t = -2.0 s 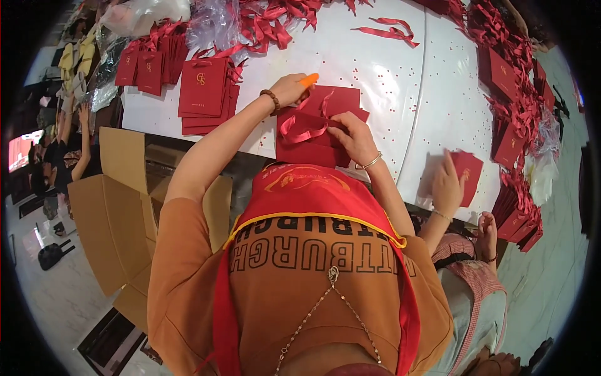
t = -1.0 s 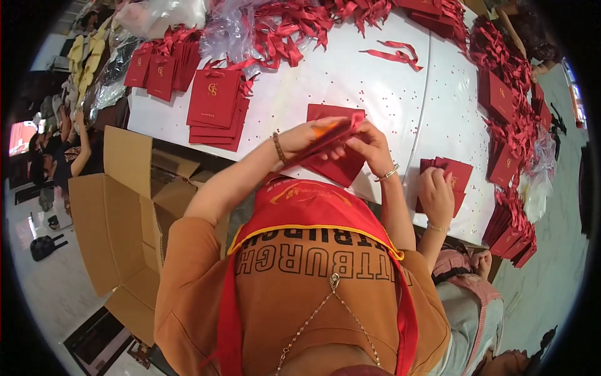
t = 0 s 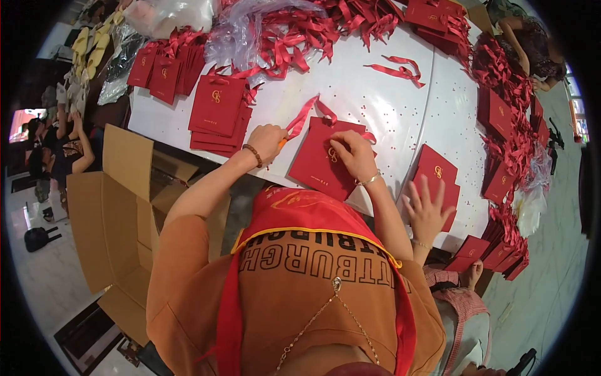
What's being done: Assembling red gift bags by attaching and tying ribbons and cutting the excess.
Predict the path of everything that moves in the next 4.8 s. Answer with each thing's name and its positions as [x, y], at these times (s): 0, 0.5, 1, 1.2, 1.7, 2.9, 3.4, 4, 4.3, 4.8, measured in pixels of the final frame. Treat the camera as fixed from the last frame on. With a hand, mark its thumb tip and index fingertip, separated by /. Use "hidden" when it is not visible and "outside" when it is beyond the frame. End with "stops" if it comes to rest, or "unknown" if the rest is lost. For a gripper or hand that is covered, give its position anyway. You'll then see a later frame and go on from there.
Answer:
red gift bag with gold logo: [328, 159] [327, 163] [327, 167] [327, 171] [328, 173] [329, 173] [328, 177] [327, 178] [329, 177] [325, 180]
red satin ribbon: [299, 119] [287, 132] [287, 132] [295, 118] [290, 128] [294, 122] [292, 129] [294, 130] [295, 125] [293, 157]
left hand: [287, 139]/[285, 138] [306, 98]/[300, 97] [302, 128]/[305, 126] [312, 140]/[315, 136] [314, 146]/[317, 142] [312, 140]/[314, 136] [319, 145]/[321, 143] [321, 147]/[324, 143] [325, 147]/[327, 135] [318, 141]/[314, 144]
right hand: [336, 143]/[335, 138] [332, 135]/[330, 123] [329, 143]/[332, 134] [327, 147]/[331, 137] [325, 150]/[326, 137] [331, 152]/[330, 140] [331, 155]/[327, 142] [331, 154]/[326, 141] [330, 152]/[329, 140] [323, 156]/[327, 148]

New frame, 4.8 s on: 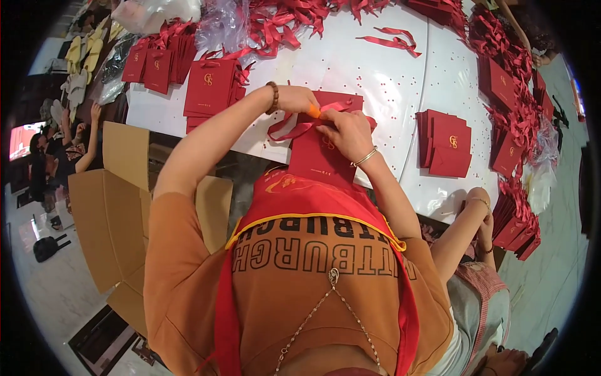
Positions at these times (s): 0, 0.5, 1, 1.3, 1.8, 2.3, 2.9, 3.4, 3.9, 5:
red gift bag with gold logo: [324, 153] [323, 152] [321, 150] [322, 150] [313, 150] [315, 146] [312, 148] [307, 150] [302, 150] [299, 147]
red satin ribbon: [289, 132] [289, 135] [299, 130] [297, 128] [291, 134] [322, 108] [310, 105] [297, 109] [291, 135] [298, 131]
left hand: [314, 114]/[310, 118] [316, 118]/[312, 122] [304, 79]/[299, 84] [289, 97]/[277, 101] [303, 111]/[304, 109] [309, 115]/[314, 108] [319, 124]/[320, 120] [318, 123]/[318, 113] [318, 115]/[309, 113] [308, 88]/[306, 88]
right hand: [320, 128]/[324, 120] [320, 128]/[323, 120] [318, 127]/[321, 120] [323, 124]/[327, 116] [317, 128]/[322, 117] [337, 135]/[341, 127] [330, 130]/[334, 117] [328, 129]/[327, 117] [325, 132]/[327, 121] [322, 132]/[325, 121]

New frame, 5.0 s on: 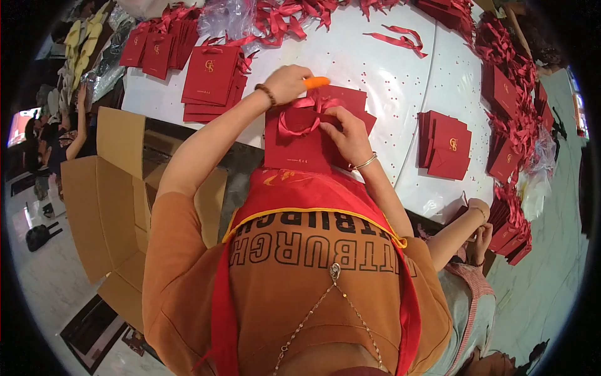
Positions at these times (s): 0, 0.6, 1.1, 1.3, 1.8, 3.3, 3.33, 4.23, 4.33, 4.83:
red gift bag with gold logo: [300, 139] [314, 120] [303, 92] [238, 73] [210, 72] stops
red satin ribbon: [299, 122] [350, 101] [328, 73] [256, 39] [223, 41] stops
red satin ribbon: hidden hidden hidden hidden [272, 34] [285, 83] stops
left hand: [313, 80]/[310, 80] [309, 71]/[323, 71] [281, 89]/[288, 75] [216, 74]/[211, 52] [262, 30]/[269, 18] [303, 114]/[307, 108] [306, 117]/[310, 111] [319, 115]/[319, 112] stops
right hand: [324, 125]/[328, 114] [348, 119]/[356, 109] [336, 98]/[349, 79] [320, 91]/[328, 73] [329, 112]/[328, 104] [330, 117]/[336, 101] [329, 117]/[336, 101] [328, 119]/[328, 108] stops

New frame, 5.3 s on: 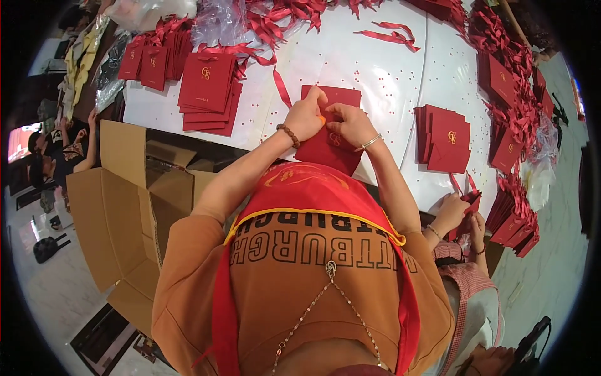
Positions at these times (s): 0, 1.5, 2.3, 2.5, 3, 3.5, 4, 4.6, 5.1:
red gift bag with gold logo: [331, 144] [325, 147] [319, 134] [317, 137] [324, 143] [323, 143] [322, 143] [315, 143] [316, 140]
red satin ribbon: [282, 88] [305, 127] [295, 111] [318, 106] [298, 113] [316, 101] [314, 101] [306, 139] [316, 134]
left hand: [319, 119]/[320, 104] [329, 104]/[323, 106] [304, 76]/[301, 76] [318, 105]/[321, 103] [332, 122]/[333, 116] [332, 121]/[335, 114] [332, 124]/[336, 113] [326, 117]/[323, 119] [323, 92]/[322, 98]
right hand: [330, 125]/[328, 110] [329, 131]/[329, 126] [321, 117]/[325, 108] [327, 120]/[334, 111] [343, 128]/[346, 121] [342, 126]/[345, 119] [342, 128]/[341, 117] [339, 132]/[337, 122] [340, 133]/[341, 124]

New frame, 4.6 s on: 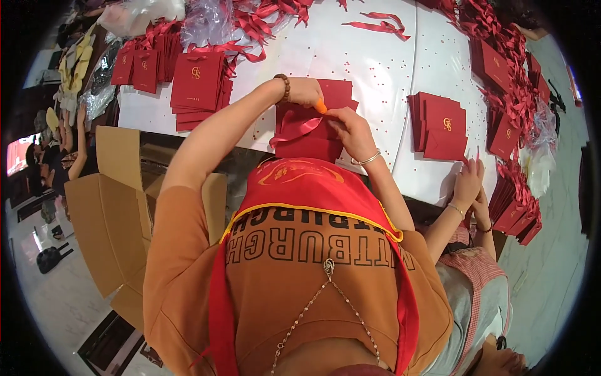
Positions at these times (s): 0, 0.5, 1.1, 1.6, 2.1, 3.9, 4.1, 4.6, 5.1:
red gift bag with gold logo: [308, 136] [309, 134] [301, 129] [332, 122] [324, 121] [314, 135] [313, 134] [312, 137] [307, 132]
red satin ribbon: [296, 131] [307, 125] [308, 94] [358, 85] [324, 82] [324, 82] [324, 82] hidden hidden
red satin ribbon: hidden hidden hidden hidden [263, 43] [251, 124] [251, 123] [280, 133] [270, 112]
left hand: [318, 110]/[315, 113] [314, 85]/[313, 91] [301, 43]/[302, 47] [326, 91]/[329, 89] [276, 63]/[279, 56] [303, 104]/[304, 101] [303, 103]/[304, 101] [301, 102]/[292, 102] [309, 86]/[306, 90]
right hand: [332, 124]/[328, 114] [332, 125]/[333, 116] [332, 134]/[331, 123] [346, 106]/[344, 93] [363, 105]/[362, 101] [313, 111]/[311, 97] [312, 111]/[310, 98] [308, 118]/[311, 109] [301, 115]/[303, 105]

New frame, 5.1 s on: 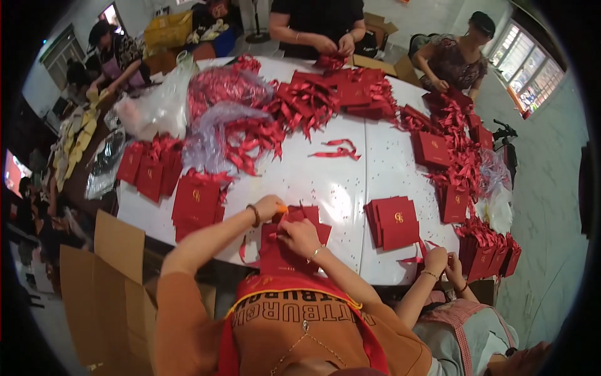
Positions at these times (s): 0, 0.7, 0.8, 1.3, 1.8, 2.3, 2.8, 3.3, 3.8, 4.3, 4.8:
red gift bag with gold logo: [286, 250] [299, 245] [298, 245] [298, 244] [295, 250] [293, 247] [293, 251] [292, 250] [291, 250] [291, 246] [286, 248]
red satin ribbon: [255, 235] [277, 233] [274, 235] [255, 221] [299, 209] [295, 212] [280, 221] [277, 223] [274, 223] [289, 240] [284, 246]
left hand: [285, 213]/[283, 216] [252, 250]/[259, 224] [246, 253]/[253, 228] [199, 221]/[203, 210] [280, 222]/[282, 219] [293, 226]/[295, 219] [300, 233]/[300, 231] [304, 234]/[304, 226] [301, 234]/[303, 226] [285, 265]/[293, 253] [298, 220]/[294, 223]
right hand: [280, 237]/[281, 229] [298, 227]/[299, 217] [298, 228]/[298, 218] [295, 227]/[295, 218] [288, 233]/[291, 224] [309, 236]/[314, 225] [307, 236]/[310, 227] [310, 235]/[308, 228] [310, 236]/[308, 228] [312, 235]/[310, 228] [306, 236]/[304, 228]

